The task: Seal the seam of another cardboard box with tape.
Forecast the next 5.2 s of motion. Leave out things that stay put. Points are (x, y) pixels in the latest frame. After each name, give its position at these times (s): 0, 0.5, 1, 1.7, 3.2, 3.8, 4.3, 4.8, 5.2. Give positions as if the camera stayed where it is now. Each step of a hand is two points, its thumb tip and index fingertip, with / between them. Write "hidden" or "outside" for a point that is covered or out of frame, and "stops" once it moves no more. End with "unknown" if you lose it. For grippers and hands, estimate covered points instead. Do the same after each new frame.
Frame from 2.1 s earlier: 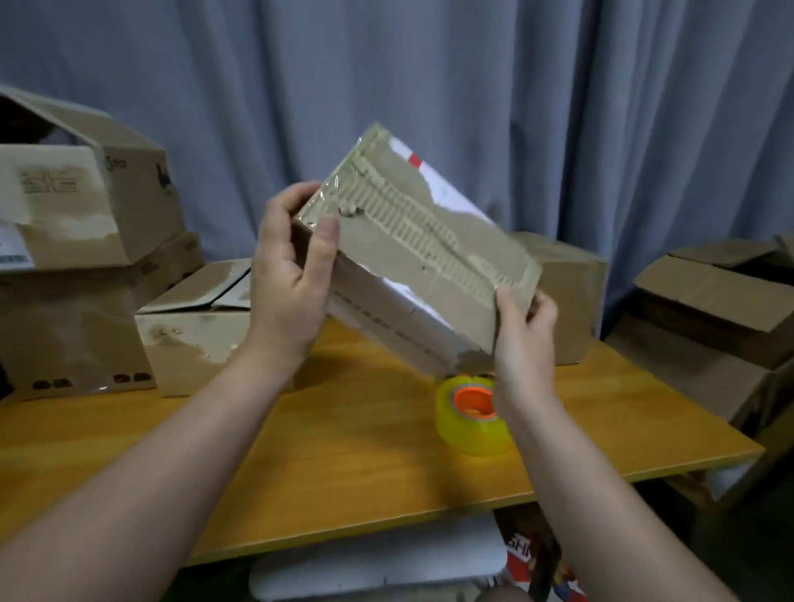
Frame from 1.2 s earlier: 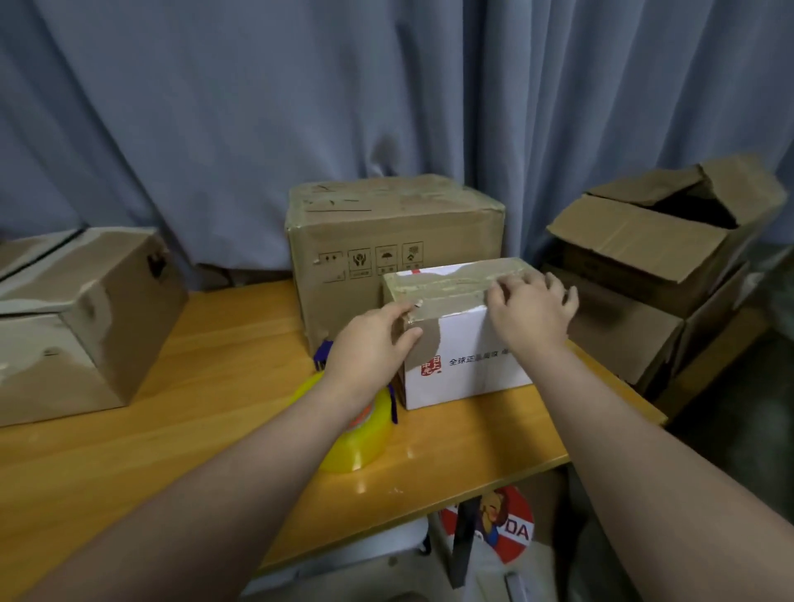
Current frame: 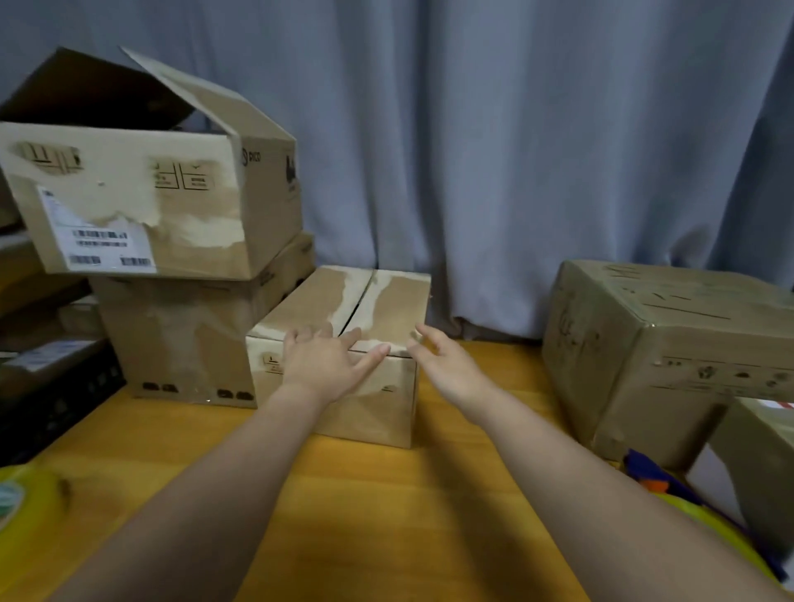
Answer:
yellow tape roll in blue and orange dispenser: (689, 511) (689, 511) (689, 511) (597, 530) (559, 393) (587, 413) (550, 404) (629, 418) (604, 418)
brown cardboard box with UN 3481 label: (345, 348) (371, 371) (347, 388) (383, 428) (563, 550) (586, 578) stops
left hand: (391, 345)/(360, 330) (422, 419)/(395, 372) (475, 429)/(449, 387) (343, 429)/(342, 413) (516, 600)/(503, 445) (494, 299)/(503, 359) (414, 334)/(427, 353) (299, 392)/(282, 423) (346, 406)/(300, 424)
right hand: (406, 340)/(415, 323) (441, 380)/(430, 359) (585, 458)/(556, 407) (596, 494)/(624, 453) (542, 377)/(559, 303) (567, 405)/(551, 314) (523, 393)/(484, 281) (572, 405)/(503, 340) (541, 398)/(483, 350)

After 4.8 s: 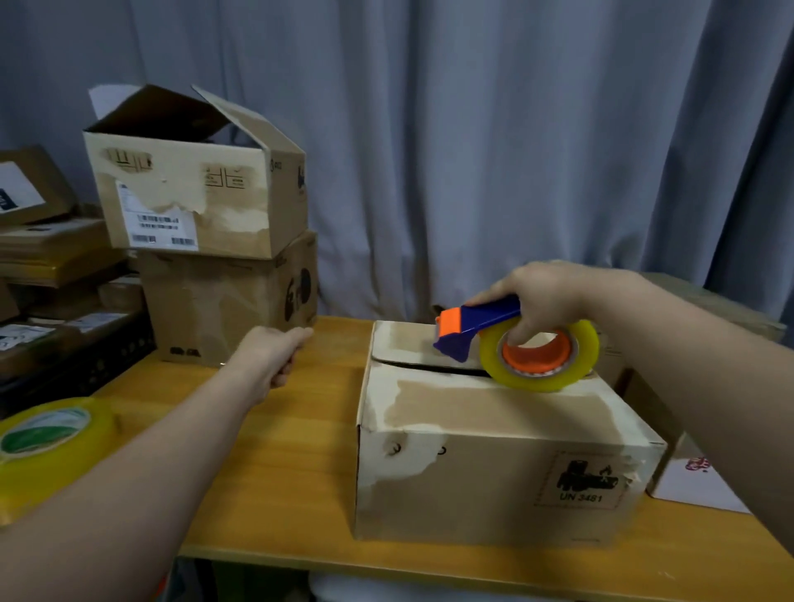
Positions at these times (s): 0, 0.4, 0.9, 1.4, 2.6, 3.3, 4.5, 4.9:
yellow tape roll in blue and orange dispenser: (533, 345) (520, 349) (521, 352) (522, 349) (485, 320) (483, 333) (523, 323) (510, 291)
brown cardboard box with UN 3481 label: (499, 437) (499, 437) (499, 437) (497, 436) (459, 397) (456, 415) (424, 381) (422, 343)
left hand: (310, 334)/(299, 350) (343, 347)/(307, 366) (364, 380)/(301, 375) (399, 352)/(392, 361) (403, 351)/(389, 312) (409, 354)/(401, 327) (381, 329)/(368, 313) (374, 320)/(361, 299)
right hand: (499, 339)/(456, 298) (480, 337)/(443, 307) (476, 341)/(442, 306) (483, 344)/(459, 297) (476, 274)/(472, 308) (421, 294)/(443, 295) (478, 306)/(466, 287) (475, 287)/(457, 272)

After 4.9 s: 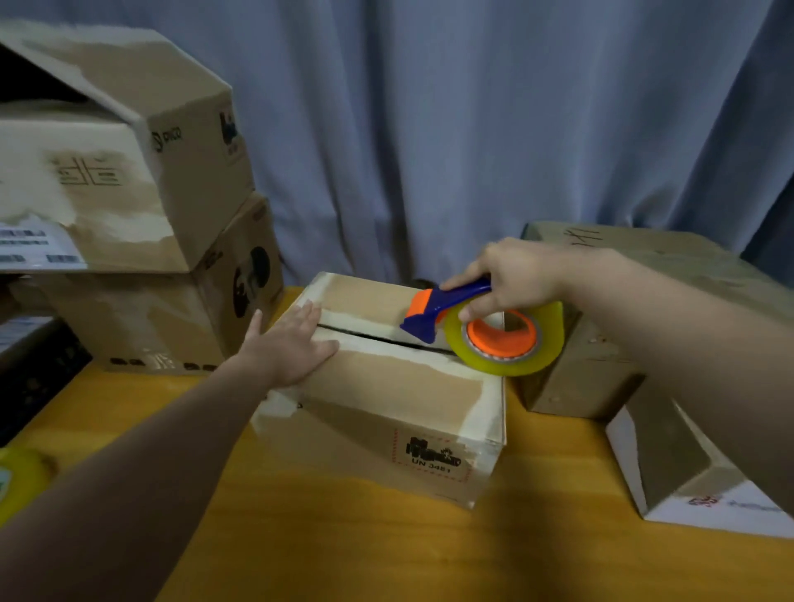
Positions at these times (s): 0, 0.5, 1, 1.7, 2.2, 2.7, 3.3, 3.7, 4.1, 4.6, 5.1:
yellow tape roll in blue and orange dispenser: (499, 330) (496, 273) (514, 249) (676, 348) (682, 356) (646, 357) (660, 415) (614, 436) (553, 407) (573, 431) (587, 409)
brown cardboard box with UN 3481 label: (387, 385) (388, 369) (388, 366) (393, 361) (395, 363) (394, 334) (406, 309) (403, 308) (406, 308) (411, 309) (416, 307)
left hand: (334, 336)/(319, 302) (390, 349)/(377, 314) (401, 358)/(390, 312) (446, 370)/(419, 324) (395, 348)/(369, 306) (488, 394)/(485, 332) (464, 361)/(469, 318) (470, 361)/(468, 319) stops
right hand: (454, 313)/(433, 282) (460, 320)/(454, 312) (475, 325)/(441, 292) (587, 402)/(544, 356) (583, 400)/(542, 360) (552, 395)/(519, 350) (573, 457)/(561, 388) (533, 450)/(522, 430) (492, 426)/(509, 414) (547, 451)/(551, 429) (528, 400)/(515, 381)

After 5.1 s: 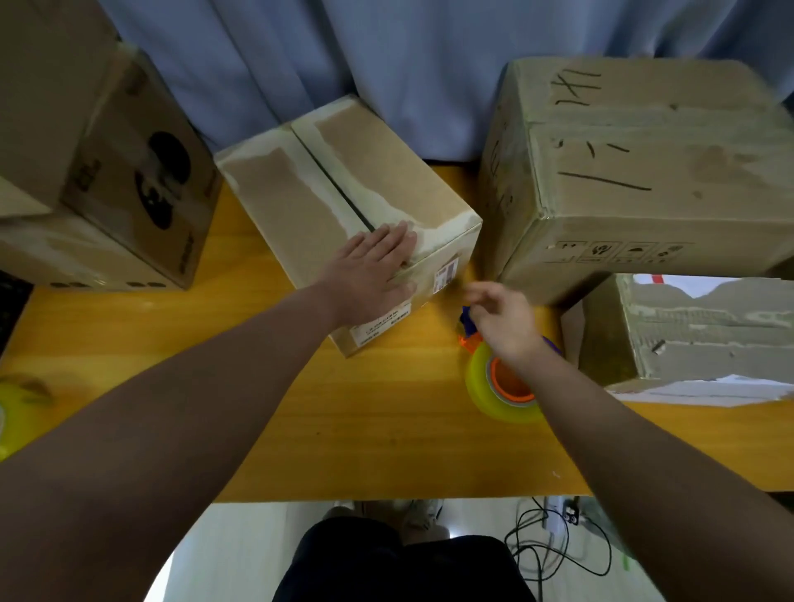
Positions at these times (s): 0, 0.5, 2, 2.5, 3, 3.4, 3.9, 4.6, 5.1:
brown cardboard box with UN 3481 label: (350, 217) (352, 219) (351, 211) (347, 211) (351, 213) (346, 233) (323, 261) (378, 231) (370, 233)
left hand: (413, 278)/(412, 224) (415, 277)/(412, 226) (414, 285)/(410, 232) (394, 283)/(383, 223) (385, 287)/(390, 234) (379, 288)/(371, 243) (281, 257)/(219, 229) (348, 224)/(326, 185) (400, 327)/(407, 263)
right hand: (476, 308)/(467, 286) (404, 315)/(403, 284) (432, 286)/(439, 264) (394, 280)/(415, 227) (416, 287)/(415, 236) (386, 255)/(386, 221) (379, 267)/(426, 236) (376, 230)/(452, 187) (425, 211)/(460, 190)

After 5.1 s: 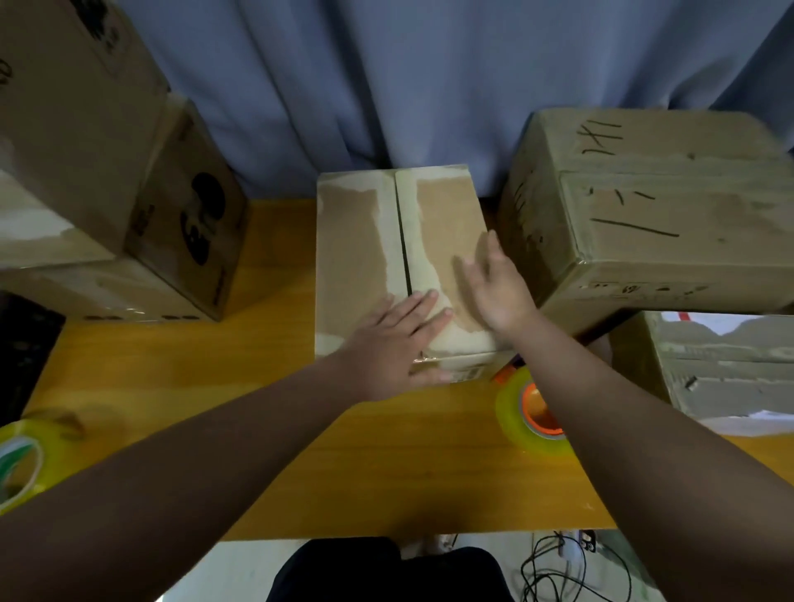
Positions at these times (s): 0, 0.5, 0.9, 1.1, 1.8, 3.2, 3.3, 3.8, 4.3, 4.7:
yellow tape roll in blue and orange dispenser: (537, 407) (542, 417) (565, 448) (583, 437) (459, 413) (486, 336) (482, 334) (486, 328) (486, 343) (488, 349)
left hand: (443, 365)/(447, 302) (414, 328)/(450, 284) (425, 336)/(443, 292) (488, 312)/(471, 298) (418, 326)/(423, 338) (293, 315)/(272, 343) (293, 316)/(272, 343) (302, 322)/(279, 349) (320, 333)/(321, 365) (310, 313)/(325, 306)
right hand: (464, 253)/(493, 231) (545, 398)/(550, 357) (553, 429)/(563, 372) (558, 419)/(568, 360) (454, 385)/(485, 310) (442, 317)/(399, 290) (442, 323)/(403, 294) (445, 331)/(405, 296) (444, 338)/(405, 298) (443, 340)/(404, 299)

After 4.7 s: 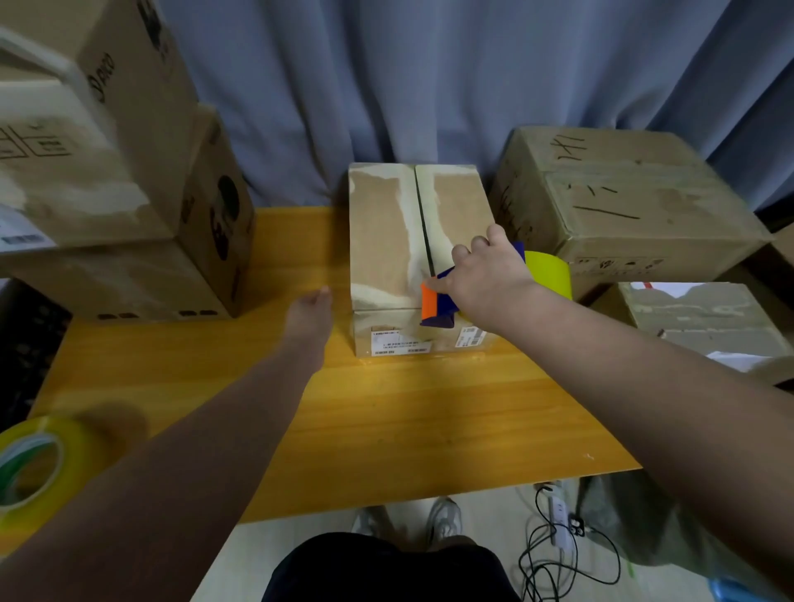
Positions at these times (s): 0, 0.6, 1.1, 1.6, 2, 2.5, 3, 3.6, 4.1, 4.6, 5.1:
yellow tape roll in blue and orange dispenser: (531, 278) (531, 276) (530, 270) (531, 268) (510, 309) (583, 297) (583, 311) (544, 326) (545, 317) (649, 315) (638, 319)
brown cardboard box with UN 3481 label: (418, 257) (418, 257) (418, 256) (419, 256) (422, 254) (428, 258) (428, 258) (409, 256) (395, 252) stops
left hand: (342, 293)/(350, 290) (348, 325)/(369, 282) (372, 319)/(388, 276) (360, 324)/(389, 289) (402, 338)/(397, 283) (400, 339)/(399, 279) (433, 341)/(413, 278) (380, 337)/(360, 274) (431, 344)/(430, 276) (460, 349)/(459, 280) (472, 331)/(472, 279)
right hand: (471, 300)/(433, 270) (472, 300)/(432, 269) (466, 293)/(429, 269) (464, 291)/(429, 268) (478, 306)/(426, 271) (537, 300)/(493, 262) (548, 301)/(503, 276) (512, 315)/(474, 283) (514, 314)/(478, 272) (607, 306)/(566, 270) (600, 310)/(562, 273)

